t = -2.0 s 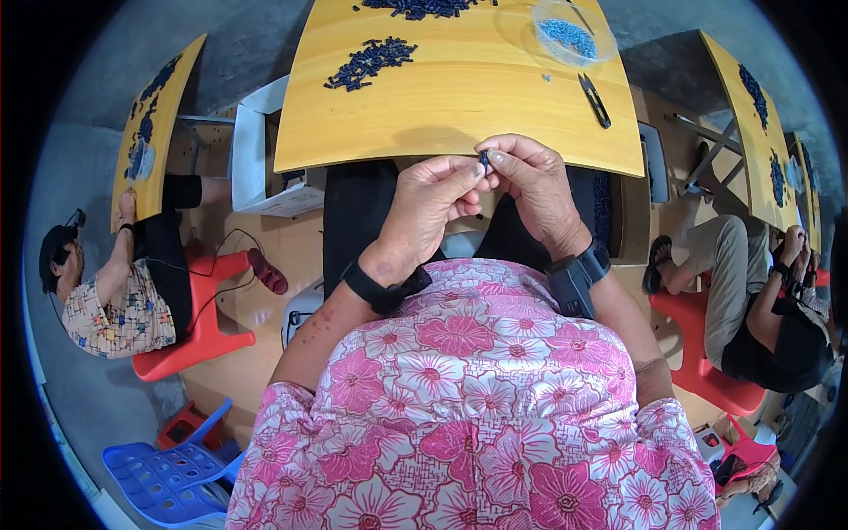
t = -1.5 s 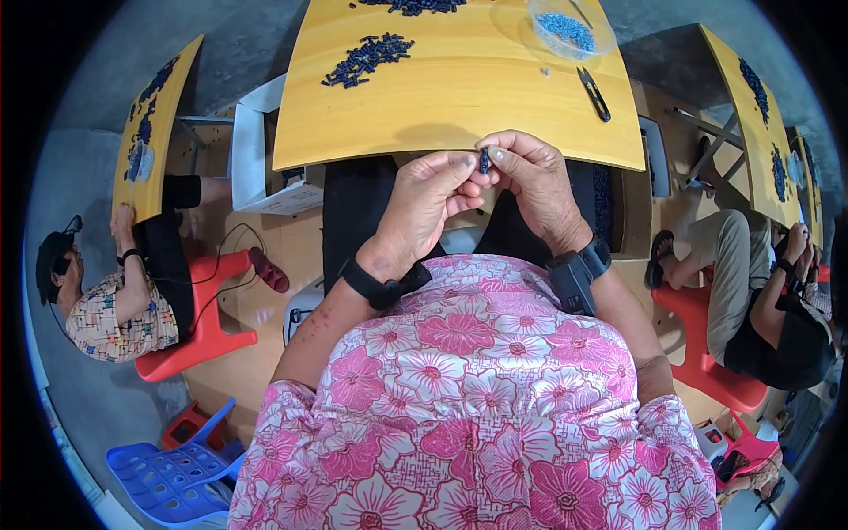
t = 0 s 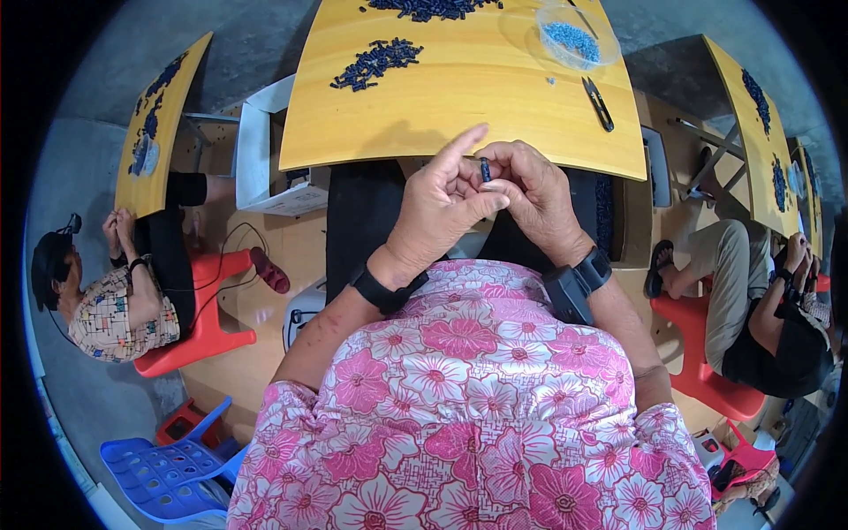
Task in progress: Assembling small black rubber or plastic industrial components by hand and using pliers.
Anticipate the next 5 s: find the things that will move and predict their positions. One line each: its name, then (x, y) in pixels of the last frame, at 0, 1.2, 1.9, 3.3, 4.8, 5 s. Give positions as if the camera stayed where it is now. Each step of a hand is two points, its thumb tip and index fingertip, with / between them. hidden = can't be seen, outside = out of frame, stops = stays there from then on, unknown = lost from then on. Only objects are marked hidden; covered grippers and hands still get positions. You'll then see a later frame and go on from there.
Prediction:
small black cylindrical component: (485, 170) (489, 174) (504, 170) (490, 173) (491, 160) (492, 160)
black thread snips: (599, 103) (599, 103) (599, 103) (597, 101) (526, 169) (526, 170)
left hand: (500, 197)/(490, 148) (515, 201)/(494, 144) (497, 180)/(506, 182) (485, 182)/(490, 188) (490, 174)/(491, 178) (490, 175)/(489, 177)
right hand: (487, 187)/(487, 159) (490, 189)/(490, 159) (503, 186)/(507, 158) (591, 118)/(599, 105) (539, 183)/(528, 172) (538, 183)/(530, 173)

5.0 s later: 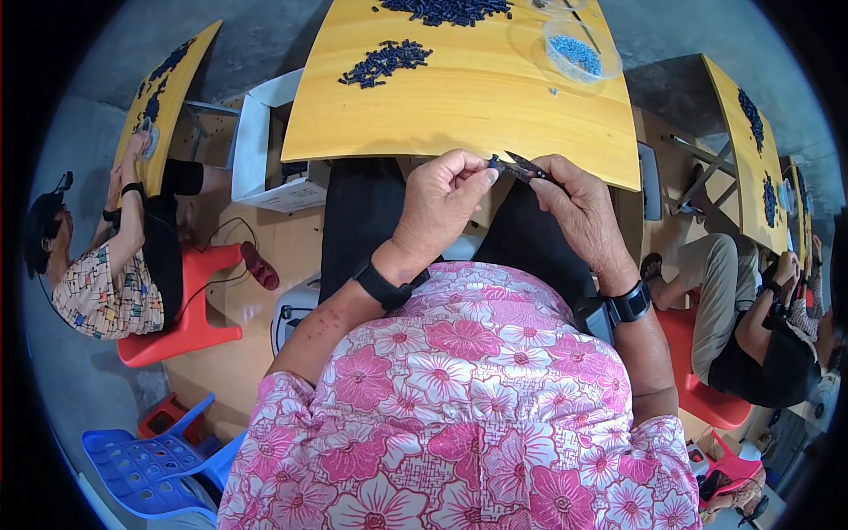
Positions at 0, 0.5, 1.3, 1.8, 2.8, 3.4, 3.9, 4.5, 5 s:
black thread snips: (529, 170) (523, 171) (506, 166) (505, 166) (502, 162) (542, 155) (561, 117) stops
left hand: (491, 175)/(490, 178) (489, 177)/(484, 177) (484, 175)/(480, 180) (483, 173)/(488, 186) (477, 160)/(484, 179) (473, 154)/(492, 174) (486, 161)/(501, 180) (491, 171)/(506, 186) (498, 179)/(507, 183)
right hand: (537, 185)/(530, 176) (536, 188)/(532, 175) (544, 195)/(523, 167) (544, 193)/(522, 165) (539, 189)/(517, 160) (555, 172)/(546, 150) (568, 134)/(565, 110) (502, 192)/(502, 157) (504, 194)/(504, 163)

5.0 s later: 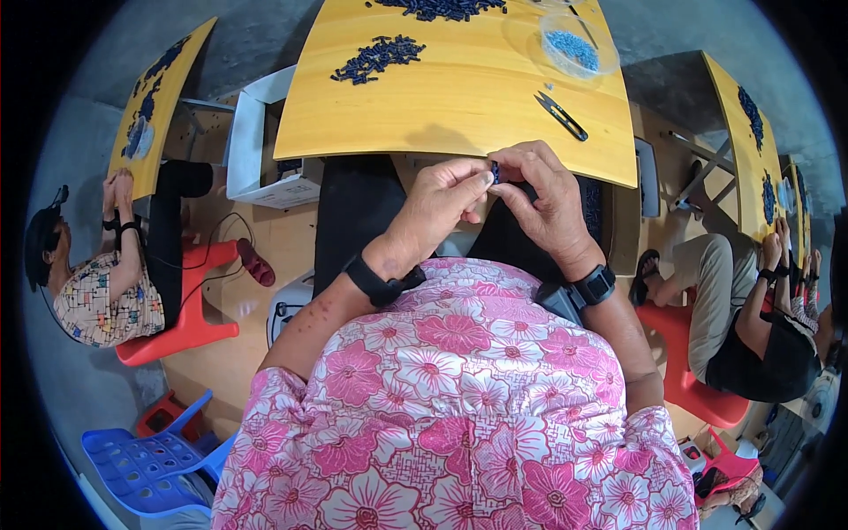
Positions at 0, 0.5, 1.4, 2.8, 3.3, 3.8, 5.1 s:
left hand: (492, 177)/(501, 181) (512, 207)/(506, 160) (507, 202)/(502, 153) (411, 127)/(419, 111) (415, 126)/(420, 110) (419, 127)/(420, 108) (415, 119)/(419, 103)
right hand: (498, 192)/(498, 160) (499, 197)/(495, 165) (495, 191)/(493, 163) (600, 149)/(596, 137) (464, 81)/(456, 66) (428, 47)/(417, 43) (464, 67)/(468, 60)

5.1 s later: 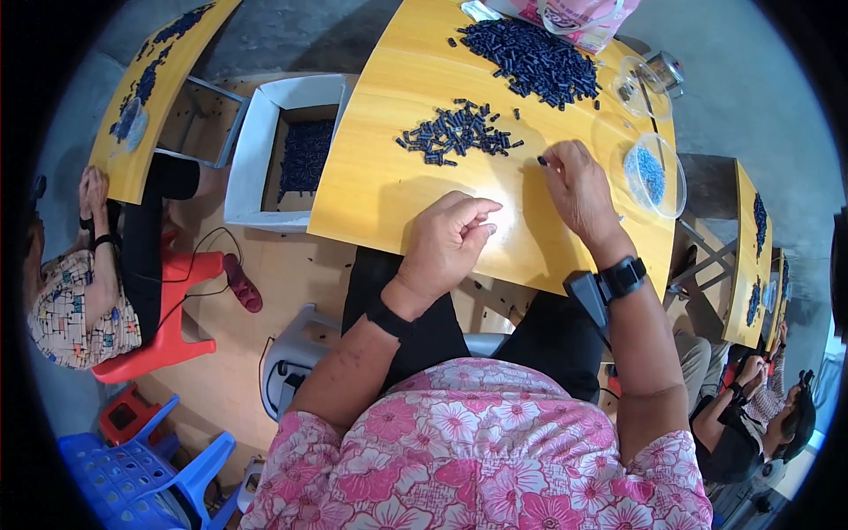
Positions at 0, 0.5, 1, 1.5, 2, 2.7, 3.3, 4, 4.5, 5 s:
small black cylindrical component: (542, 160) (550, 186) stops
right hand: (547, 169)/(551, 160) (561, 191)/(562, 178) (499, 126)/(494, 126) (494, 128)/(494, 126) (499, 130)/(499, 125) (539, 164)/(539, 159) (517, 146)/(514, 132) (534, 129)/(527, 110) (541, 161)/(539, 158) (530, 169)/(529, 159)

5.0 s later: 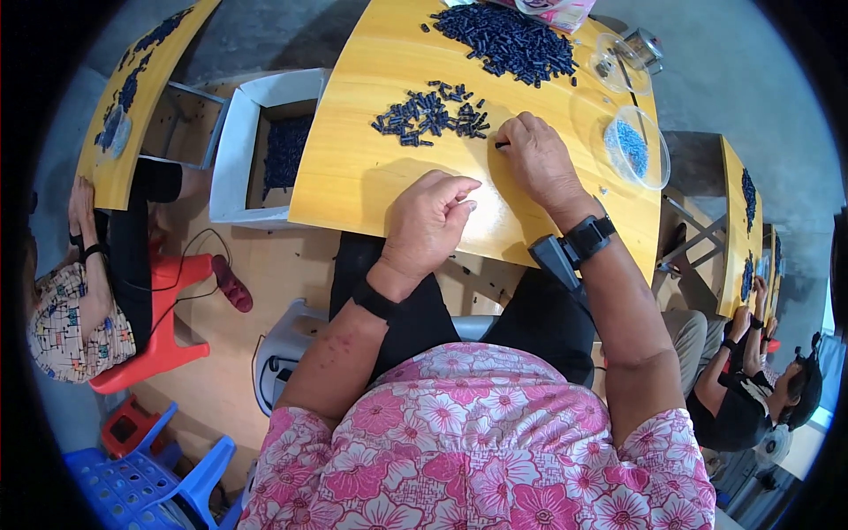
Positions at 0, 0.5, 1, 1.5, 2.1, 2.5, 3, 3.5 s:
small black cylindrical component: (502, 143) (496, 177) (507, 220) (526, 237) (486, 204) stops
left hand: (464, 204)/(474, 187) (471, 205)/(476, 187) (497, 230)/(499, 213) (517, 245)/(519, 234) (483, 210)/(481, 203) stops
right hand: (508, 148)/(506, 138) (498, 188)/(502, 175) (510, 226)/(508, 220) (530, 240)/(528, 234) (608, 197)/(607, 193) (602, 194)/(603, 193) (595, 193)/(595, 190) (605, 192)/(607, 187)

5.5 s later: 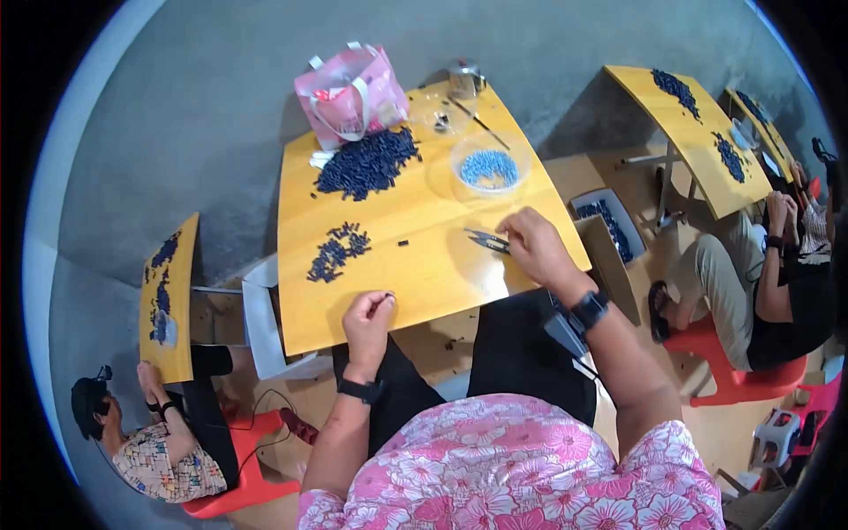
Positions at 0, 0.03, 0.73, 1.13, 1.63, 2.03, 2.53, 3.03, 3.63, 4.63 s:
small black cylindrical component: (390, 294) (388, 299) hidden hidden hidden (447, 350) (451, 344) (501, 350) (497, 367) (497, 375)
tiny light blue insert: hidden hidden hidden hidden hidden hidden (639, 309) (623, 336) (558, 394) (501, 415)
left hand: (387, 301)/(387, 299) (387, 303)/(387, 300) (414, 336)/(419, 330) (446, 341)/(452, 340) (445, 347)/(453, 338) (444, 359)/(450, 345) (451, 350)/(457, 337) (496, 359)/(503, 345) (491, 380)/(495, 366) (497, 387)/(499, 375)
right hand: (509, 234)/(503, 232) (513, 239)/(505, 237) (553, 284)/(550, 284) (556, 301)/(551, 294) (584, 304)/(581, 288) (617, 305)/(609, 289) (617, 305)/(613, 293) (599, 331)/(597, 320) (552, 366)/(550, 356) (518, 378)/(511, 366)

